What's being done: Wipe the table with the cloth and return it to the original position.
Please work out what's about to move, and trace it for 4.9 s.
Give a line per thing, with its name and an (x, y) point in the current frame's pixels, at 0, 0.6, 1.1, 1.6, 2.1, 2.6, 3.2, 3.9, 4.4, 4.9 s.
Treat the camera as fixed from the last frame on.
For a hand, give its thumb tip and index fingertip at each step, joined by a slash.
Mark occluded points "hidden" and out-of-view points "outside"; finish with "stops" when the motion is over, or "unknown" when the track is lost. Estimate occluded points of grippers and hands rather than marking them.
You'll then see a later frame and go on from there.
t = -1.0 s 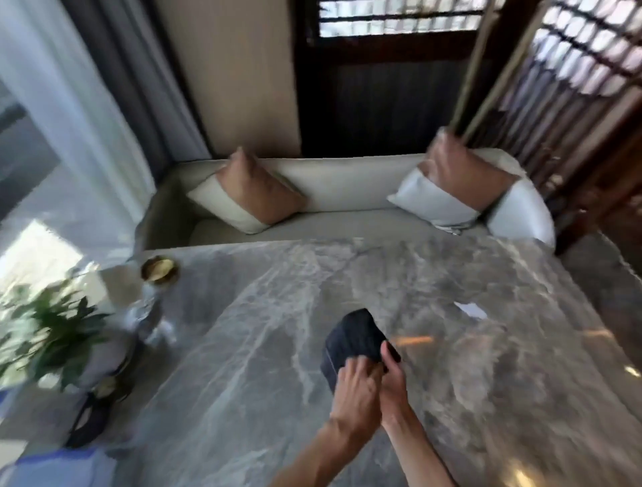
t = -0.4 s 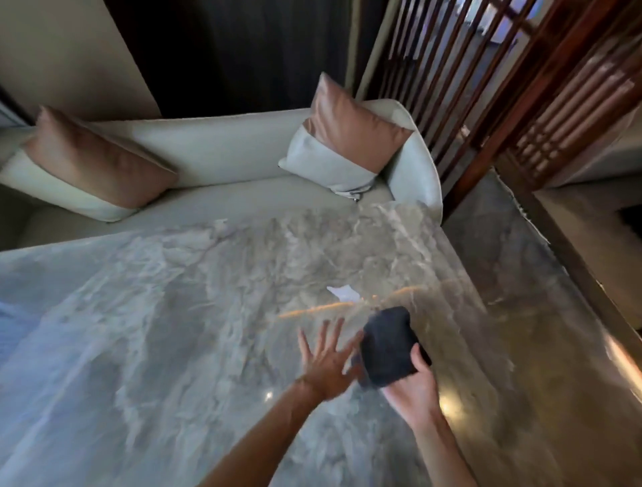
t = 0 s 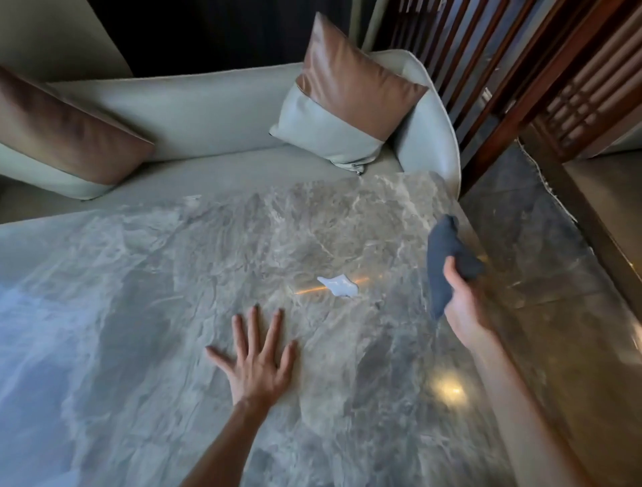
dark gray cleaning cloth: (448, 263) (343, 278) (329, 281) (321, 283) (330, 280) (349, 293) (284, 361) (364, 257) (281, 404) outside
left hand: (290, 345)/(274, 313) (276, 344)/(263, 312) (274, 342)/(261, 310) (265, 343)/(251, 311) (267, 344)/(253, 311) (269, 345)/(253, 313) (244, 355)/(224, 320) (241, 375)/(237, 336) (222, 365)/(206, 331) (116, 472)/(126, 429)
right hand: (466, 259)/(448, 258) (317, 283)/(319, 261) (297, 285)/(301, 262) (296, 292)/(293, 269) (303, 287)/(301, 265) (336, 305)/(333, 280) (262, 385)/(254, 359) (350, 260)/(358, 252) (253, 444)/(240, 418) outside

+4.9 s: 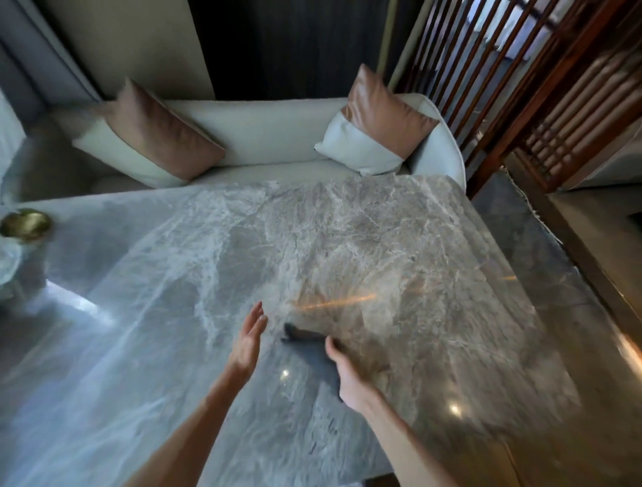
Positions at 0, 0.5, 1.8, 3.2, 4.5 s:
dark gray cleaning cloth: (315, 354) (289, 340) (36, 301) (29, 299) (58, 309)
left hand: (267, 318)/(263, 302) (263, 337)/(269, 331) outside/(10, 329) (4, 325)/outside (17, 338)/(10, 345)
right hand: (319, 336)/(308, 347) (305, 279)/(275, 309) (83, 309)/(60, 313) (38, 277)/(36, 270) (81, 333)/(95, 333)

